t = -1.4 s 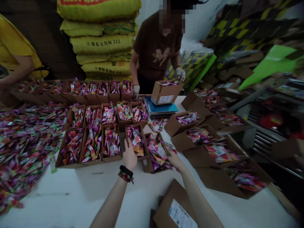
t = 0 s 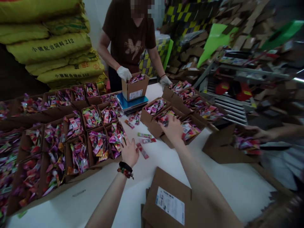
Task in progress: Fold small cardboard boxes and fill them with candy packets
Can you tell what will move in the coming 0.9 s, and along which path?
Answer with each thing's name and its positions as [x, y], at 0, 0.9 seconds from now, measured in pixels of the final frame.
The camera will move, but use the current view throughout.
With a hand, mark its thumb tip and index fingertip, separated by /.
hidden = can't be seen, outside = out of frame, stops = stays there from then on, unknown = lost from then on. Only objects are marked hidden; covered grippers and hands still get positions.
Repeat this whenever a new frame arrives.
open-flap box of candy: [164, 122] [175, 128]
left hand: [137, 148]/[133, 138] [162, 123]/[164, 123]
right hand: [159, 124]/[166, 116] [170, 140]/[171, 140]

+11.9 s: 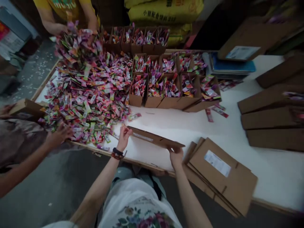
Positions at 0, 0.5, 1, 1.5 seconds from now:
small folding cardboard box: [154, 139] [143, 141] [139, 142] [143, 149]
right hand: [167, 144]/[172, 142] [156, 145]/[165, 137] [146, 139]/[149, 129] [152, 169]/[138, 149]

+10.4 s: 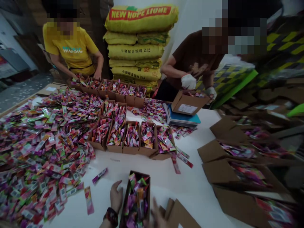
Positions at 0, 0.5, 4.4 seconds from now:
candy-filled cardboard box: [148, 139] [152, 131] [141, 122]
small folding cardboard box: [183, 218] hidden outside
left hand: [124, 183]/[123, 182] [143, 137]/[147, 135] outside/[65, 221]
right hand: [151, 210]/[156, 193] [160, 142]/[156, 138] outside/[95, 223]

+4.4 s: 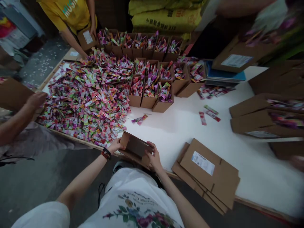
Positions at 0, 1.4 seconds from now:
left hand: [127, 147]/[128, 139] [139, 141]/[139, 137]
right hand: [148, 148]/[148, 141] [140, 150]/[139, 139]

